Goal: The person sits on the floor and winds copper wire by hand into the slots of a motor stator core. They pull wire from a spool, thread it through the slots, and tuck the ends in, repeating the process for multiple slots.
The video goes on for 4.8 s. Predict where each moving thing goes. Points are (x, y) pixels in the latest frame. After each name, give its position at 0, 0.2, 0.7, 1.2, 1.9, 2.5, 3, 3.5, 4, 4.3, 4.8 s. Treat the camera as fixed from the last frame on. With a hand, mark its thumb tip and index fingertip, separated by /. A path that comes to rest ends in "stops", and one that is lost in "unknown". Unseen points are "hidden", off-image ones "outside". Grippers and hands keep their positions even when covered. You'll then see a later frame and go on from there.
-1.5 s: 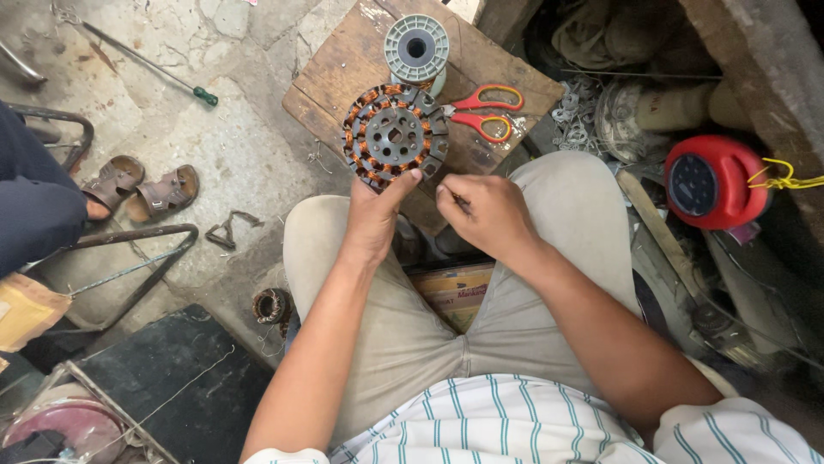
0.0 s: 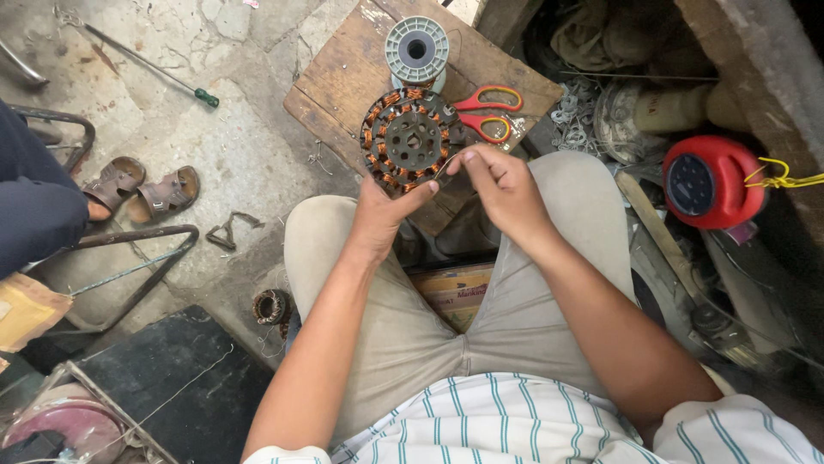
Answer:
thin copper wire strand: (445, 164) (444, 165) (440, 185) (443, 177) (448, 166) (436, 174) (441, 172) (446, 169) (443, 182) stops
left hand: (432, 189)/(418, 155) (424, 182)/(410, 153) (425, 182)/(422, 156) (421, 174)/(415, 153) (435, 186)/(425, 158) (414, 173)/(407, 148) (424, 178)/(422, 159) (436, 189)/(428, 160) (416, 174)/(409, 150) (428, 181)/(426, 164) (418, 170)/(421, 161)
right hand: (467, 154)/(453, 172) (457, 176)/(469, 187) (443, 195)/(451, 200) (445, 211)/(436, 212) (467, 159)/(456, 180) (439, 179)/(445, 187) (425, 219)/(434, 218) (463, 161)/(449, 177) (446, 180)/(456, 191) (443, 190)/(448, 202) (436, 210)/(432, 202)

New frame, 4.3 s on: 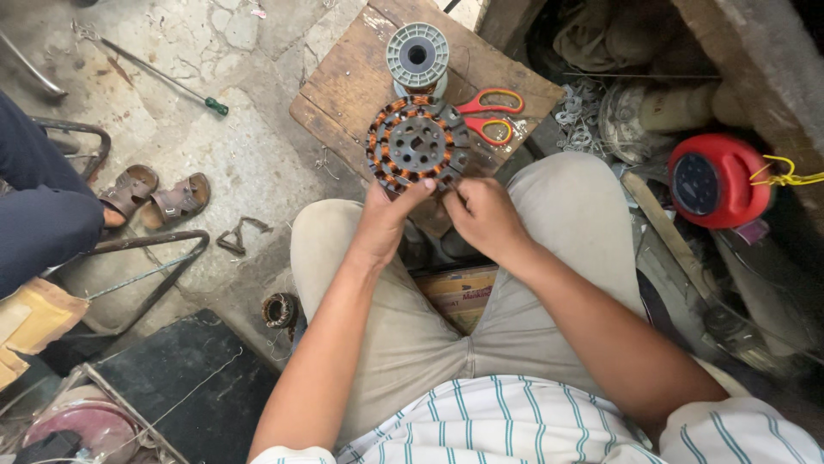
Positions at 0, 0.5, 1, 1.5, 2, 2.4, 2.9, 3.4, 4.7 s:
round motor stator with copper coils: (416, 144) (407, 135) (424, 144) (392, 138) (405, 144) (430, 147) (421, 145) (414, 146) (410, 139)
left hand: (429, 184)/(427, 167) (419, 174)/(422, 165) (438, 188)/(435, 168) (409, 170)/(402, 158) (415, 181)/(412, 157) (434, 190)/(434, 166) (424, 187)/(424, 167) (432, 187)/(422, 159) (423, 176)/(421, 159)
right hand: (444, 193)/(449, 205) (437, 212)/(433, 205) (460, 181)/(471, 187) (444, 191)/(450, 196) (446, 197)/(449, 196) (432, 220)/(444, 226) (461, 176)/(454, 200) (464, 162)/(468, 163) (453, 195)/(452, 195)

